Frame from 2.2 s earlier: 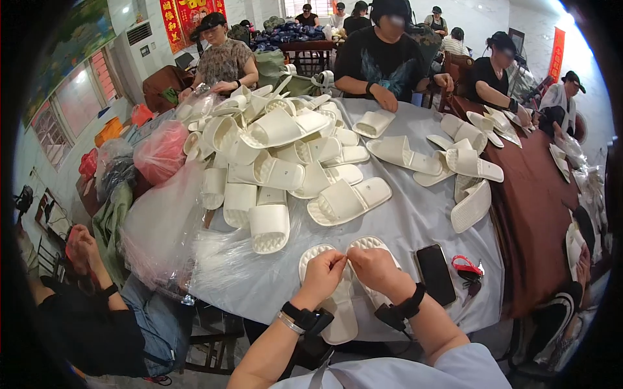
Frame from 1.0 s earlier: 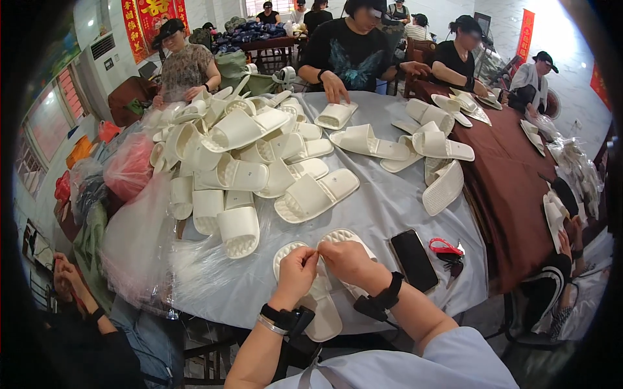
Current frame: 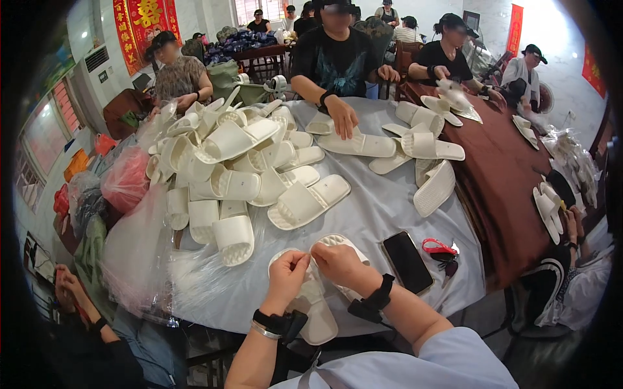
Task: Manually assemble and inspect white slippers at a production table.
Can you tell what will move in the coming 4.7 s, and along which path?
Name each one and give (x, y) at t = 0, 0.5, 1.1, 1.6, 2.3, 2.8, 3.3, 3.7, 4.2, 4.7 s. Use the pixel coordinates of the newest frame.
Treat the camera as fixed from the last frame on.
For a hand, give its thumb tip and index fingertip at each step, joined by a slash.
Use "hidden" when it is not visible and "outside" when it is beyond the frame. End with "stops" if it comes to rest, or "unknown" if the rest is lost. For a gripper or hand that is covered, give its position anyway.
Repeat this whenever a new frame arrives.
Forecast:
white slide slipper: (307, 299) (307, 299) (307, 299) (307, 299) (307, 299) (307, 299) (313, 300) (328, 296) (331, 297) (324, 299)
white slide slipper: (348, 268) (348, 268) (348, 268) (348, 268) (348, 268) (348, 268) (348, 268) (348, 268) (362, 274) (355, 257)
thin clear plastic tie: (311, 253) (319, 250) (316, 251) (318, 249) (319, 249) (318, 249) (325, 247) (329, 253) hidden hidden
left hand: (305, 256)/(307, 260) (260, 357)/(265, 348) outside (148, 351)/(163, 366) (138, 332)/(148, 352) (268, 240)/(268, 231) (313, 262)/(304, 251) (328, 256)/(329, 247) (338, 257)/(334, 253) (333, 268)/(336, 256)
right hand: (315, 256)/(317, 255) (318, 256)/(316, 254) (319, 253)/(319, 252) (321, 252)/(320, 250) (322, 252)/(321, 250) (320, 250)/(320, 248) (343, 243)/(341, 240) (333, 261)/(330, 259) (359, 271)/(350, 244) (364, 260)/(349, 238)

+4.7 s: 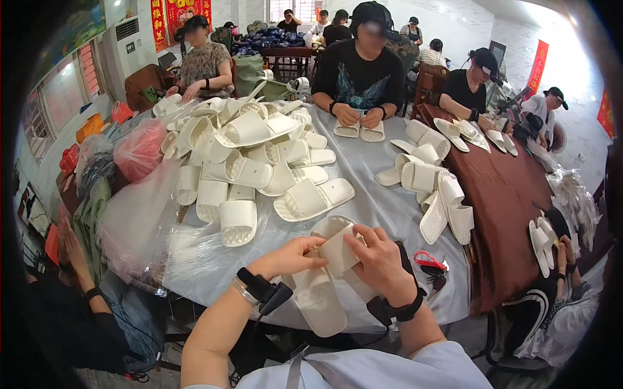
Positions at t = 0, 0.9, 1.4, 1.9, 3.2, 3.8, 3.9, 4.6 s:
white slide slipper: (313, 290) (185, 77) (192, 72) (199, 69) hidden hidden hidden hidden
white slide slipper: (349, 255) (231, 86) (210, 82) (189, 78) hidden hidden hidden hidden
white slide slipper: hidden hidden hidden hidden (290, 258) (272, 275) (281, 274) (280, 279)
white slide slipper: (457, 207) (457, 207) (460, 208) (451, 200) (351, 261) (332, 267) (332, 268) (350, 264)
left hand: (326, 262)/(331, 252) (177, 90)/(193, 92) (197, 142)/(205, 143) (271, 252)/(275, 248) (244, 242)/(258, 240) (248, 235)/(254, 239) (256, 234)/(258, 232) (268, 273)/(264, 256)
right hand: (357, 259)/(347, 235) (383, 262)/(386, 248) (442, 233)/(446, 228) (446, 215)/(450, 209) (330, 287)/(328, 281) (351, 273)/(352, 270) (352, 265)/(353, 262) (371, 249)/(370, 238)

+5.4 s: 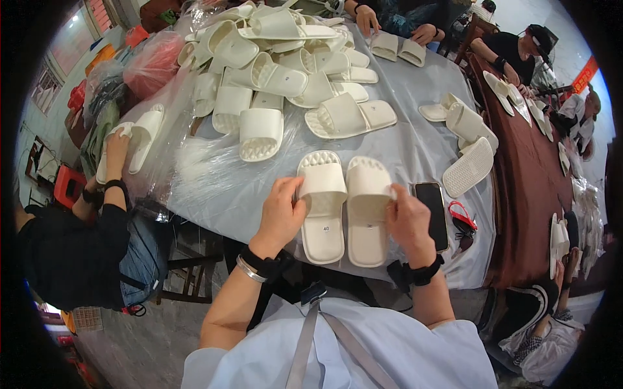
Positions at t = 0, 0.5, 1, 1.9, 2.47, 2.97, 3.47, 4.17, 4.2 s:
white slide slipper: (322, 206) (320, 209) (320, 209) (320, 209) (306, 220) (304, 217) (302, 215) (297, 213) (298, 212)
white slide slipper: (369, 210) (366, 205) (360, 198) (366, 191) (358, 203) (351, 197) (351, 195) stops
thin clear plastic tie: hidden hidden hidden (357, 235) (387, 207) (391, 288) (374, 297) (346, 282) (347, 282)
left hand: (299, 201)/(300, 180) (286, 194)/(289, 176) (272, 159)/(265, 160) (354, 235)/(350, 236) (316, 196)/(315, 171) (301, 178)/(293, 168) (281, 176)/(283, 170) (274, 172)/(267, 170) (276, 170)/(268, 170)
right hand: (394, 203)/(395, 187) (389, 203)/(393, 188) (328, 229)/(327, 217) (345, 219)/(348, 189) (382, 220)/(384, 199) (361, 265)/(354, 253) (347, 261)/(342, 247) (308, 237)/(307, 208) (309, 235)/(308, 207)

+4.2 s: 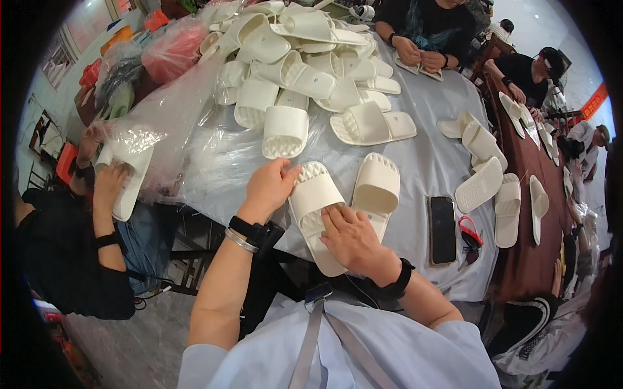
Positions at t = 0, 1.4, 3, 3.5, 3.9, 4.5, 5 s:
white slide slipper: (319, 215) (323, 230) stops
white slide slipper: (374, 197) (374, 197) (367, 204) (364, 213) stops
thin clear plastic tie: (358, 288) (332, 211) (380, 202) (365, 206) (363, 196) (340, 160) (336, 174)
left hand: (297, 172)/(288, 171) (301, 163)/(299, 168) (348, 168)/(343, 168) (349, 177)/(347, 177) (356, 187)/(352, 188) (337, 162)/(336, 163) (329, 178)/(325, 177)
right hand: (324, 239)/(325, 211) (354, 243)/(368, 246) (396, 222)/(396, 219) (373, 228)/(376, 231) (367, 213)/(370, 215) (344, 176)/(347, 155) (343, 178)/(342, 171)

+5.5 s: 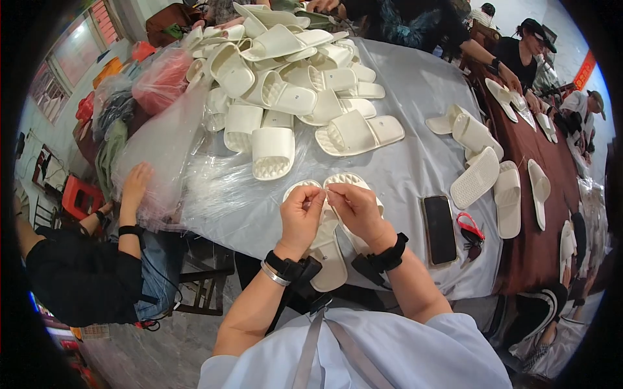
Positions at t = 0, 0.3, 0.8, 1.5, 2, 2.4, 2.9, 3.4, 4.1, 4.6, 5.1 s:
thin clear plastic tie: (325, 191) (318, 188) (341, 182) (330, 192) (327, 191) (327, 190) (335, 194) (332, 194) (333, 195) (333, 195) (328, 197)
left hand: (322, 194)/(320, 196) (317, 194)/(318, 193) (336, 190)/(332, 188) (330, 197)/(330, 195) (326, 194)/(328, 194) (326, 192)/(327, 193) (334, 199)/(331, 197) (331, 198)/(329, 196) (332, 203)/(332, 198) (333, 201)/(331, 199) (327, 203)/(326, 200)
right hand: (331, 197)/(329, 189) (329, 196)/(327, 186) (350, 178)/(347, 177) (337, 194)/(335, 191) (330, 196)/(328, 190) (332, 197)/(331, 193) (339, 195)/(339, 192) (337, 196)/(337, 192) (335, 197)/(337, 196) (336, 196)/(338, 198) (328, 199)/(332, 195)

